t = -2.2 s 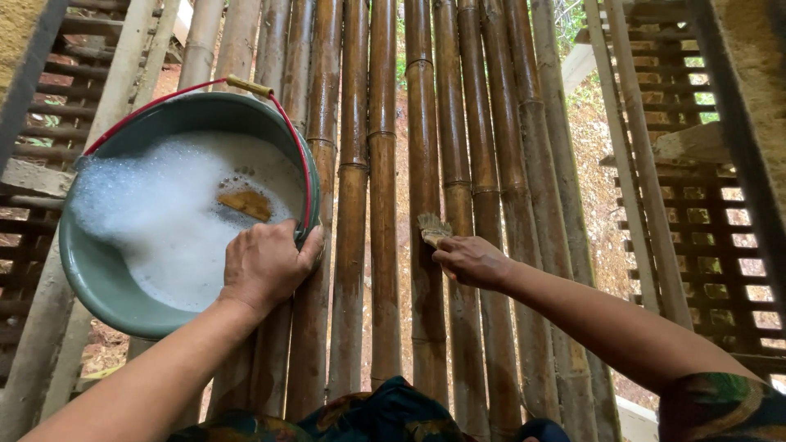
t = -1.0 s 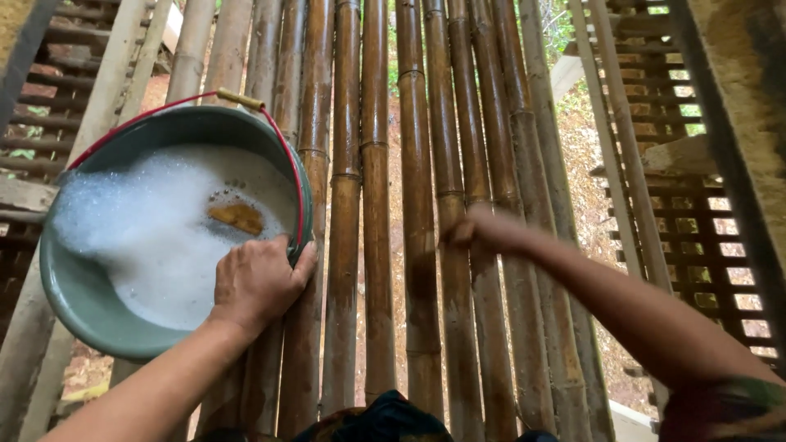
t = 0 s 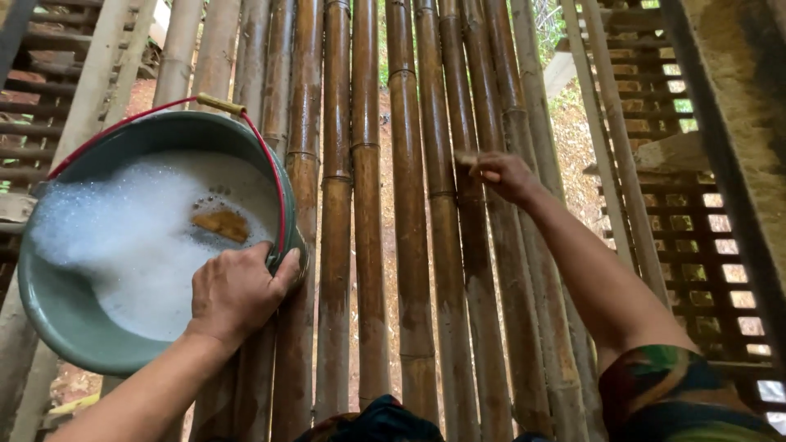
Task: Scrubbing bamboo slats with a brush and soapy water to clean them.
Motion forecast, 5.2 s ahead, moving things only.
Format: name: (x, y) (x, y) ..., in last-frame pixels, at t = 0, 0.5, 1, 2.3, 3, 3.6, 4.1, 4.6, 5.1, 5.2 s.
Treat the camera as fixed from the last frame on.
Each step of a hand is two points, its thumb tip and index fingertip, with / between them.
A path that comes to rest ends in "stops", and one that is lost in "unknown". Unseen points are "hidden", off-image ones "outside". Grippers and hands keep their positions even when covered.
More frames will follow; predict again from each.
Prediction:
green bucket with red handle: (158, 241) (161, 242) (156, 244) (157, 244) (153, 243) (151, 247) (142, 292) (140, 319) stops
small wooden scrub brush: (467, 160) (495, 254) (497, 210) (448, 172) (351, 172) (326, 185) (314, 238) (289, 231) (337, 181) (337, 214)
left hand: (293, 253)/(269, 260) (296, 257)/(269, 269) (294, 254)/(270, 260) (295, 255)/(269, 267) (293, 250)/(271, 266) (292, 245)/(276, 261) (293, 282)/(276, 319) (294, 319)/(281, 339) (293, 318)/(272, 349) (293, 316)/(270, 348)
right hand: (476, 178)/(475, 178) (522, 244)/(508, 239) (510, 224)/(508, 227) (463, 186)/(460, 182) (364, 188)/(359, 186) (335, 202)/(328, 199) (320, 246)/(310, 246) (296, 243)/(294, 245) (331, 202)/(344, 210) (339, 229)/(341, 234)

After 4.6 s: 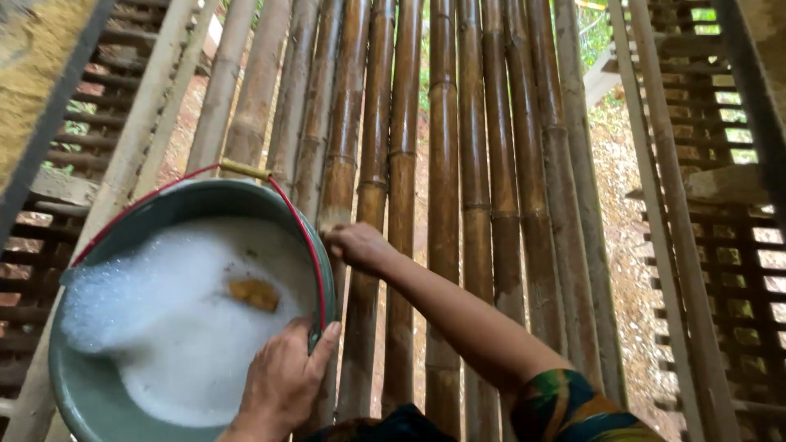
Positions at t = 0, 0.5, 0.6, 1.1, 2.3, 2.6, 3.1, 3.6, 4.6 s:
green bucket with red handle: (193, 313) (193, 315) (192, 317) (190, 317) (201, 325) (202, 326) (198, 327) (195, 325) (203, 280)
small wooden scrub brush: (327, 235) (379, 190) (375, 221) (441, 227) (497, 305) (503, 225) (486, 265) (372, 201) (363, 170)
left hand: (337, 325)/(319, 344) (336, 324)/(311, 353) (336, 323)/(309, 352) (339, 320)/(320, 337) (343, 332)/(327, 328) (338, 332)/(324, 338) (344, 321)/(325, 333) (336, 332)/(316, 286) (341, 262)/(336, 259)
right hand: (333, 247)/(331, 249) (372, 209)/(384, 218) (376, 237)/(378, 242) (447, 238)/(432, 230) (517, 314)/(516, 320) (520, 235)/(514, 235) (509, 255)/(497, 268) (374, 222)/(368, 223) (367, 190)/(362, 192)

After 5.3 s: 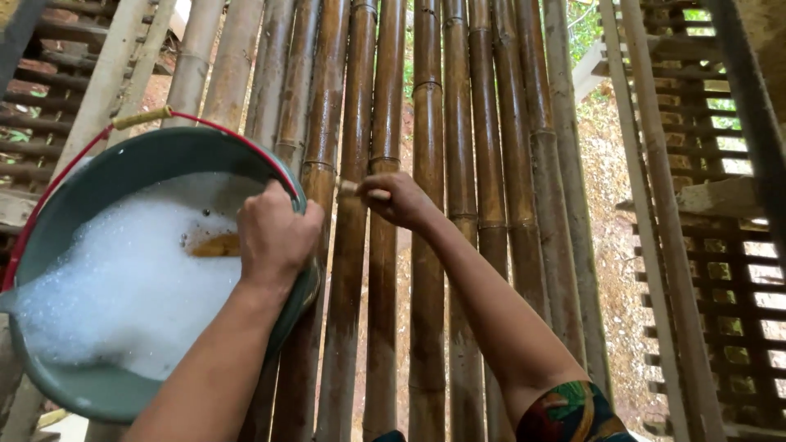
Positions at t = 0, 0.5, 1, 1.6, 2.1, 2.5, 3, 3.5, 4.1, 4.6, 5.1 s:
small wooden scrub brush: (350, 188) (351, 289) (376, 245) (379, 285) (433, 220) (436, 328) (477, 248) (497, 204) (526, 236) (537, 286) (474, 231)
left hand: (313, 207)/(297, 210) (310, 198)/(298, 204) (300, 195)/(300, 199) (307, 198)/(296, 201) (308, 197)/(295, 197) (307, 200)/(298, 201) (306, 201)/(294, 205) (301, 199)/(287, 202) stops
right hand: (368, 199)/(361, 200) (373, 302)/(363, 298) (386, 281)/(382, 288) (378, 306)/(382, 298) (434, 240)/(430, 236) (458, 358)/(456, 359) (489, 264)/(485, 260) (511, 218)/(505, 209) (551, 251)/(539, 242) (556, 294)/(544, 288) (486, 244)/(483, 236)

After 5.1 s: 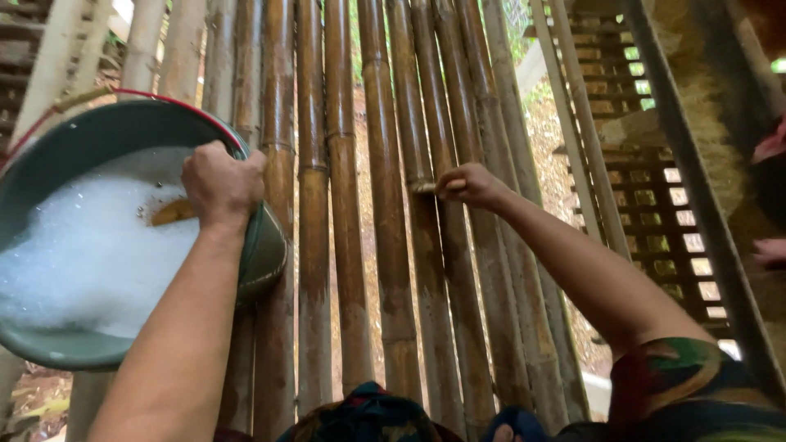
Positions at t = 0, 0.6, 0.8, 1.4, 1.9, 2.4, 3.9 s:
small wooden scrub brush: (426, 188) (440, 154) (449, 196) (475, 176) (433, 180) (412, 273) (388, 258)
right hand: (438, 199)/(435, 192) (451, 169)/(448, 159) (464, 210)/(455, 205) (492, 188)/(485, 182) (460, 180)/(454, 182) (438, 287)/(430, 285) (404, 258)/(400, 262)

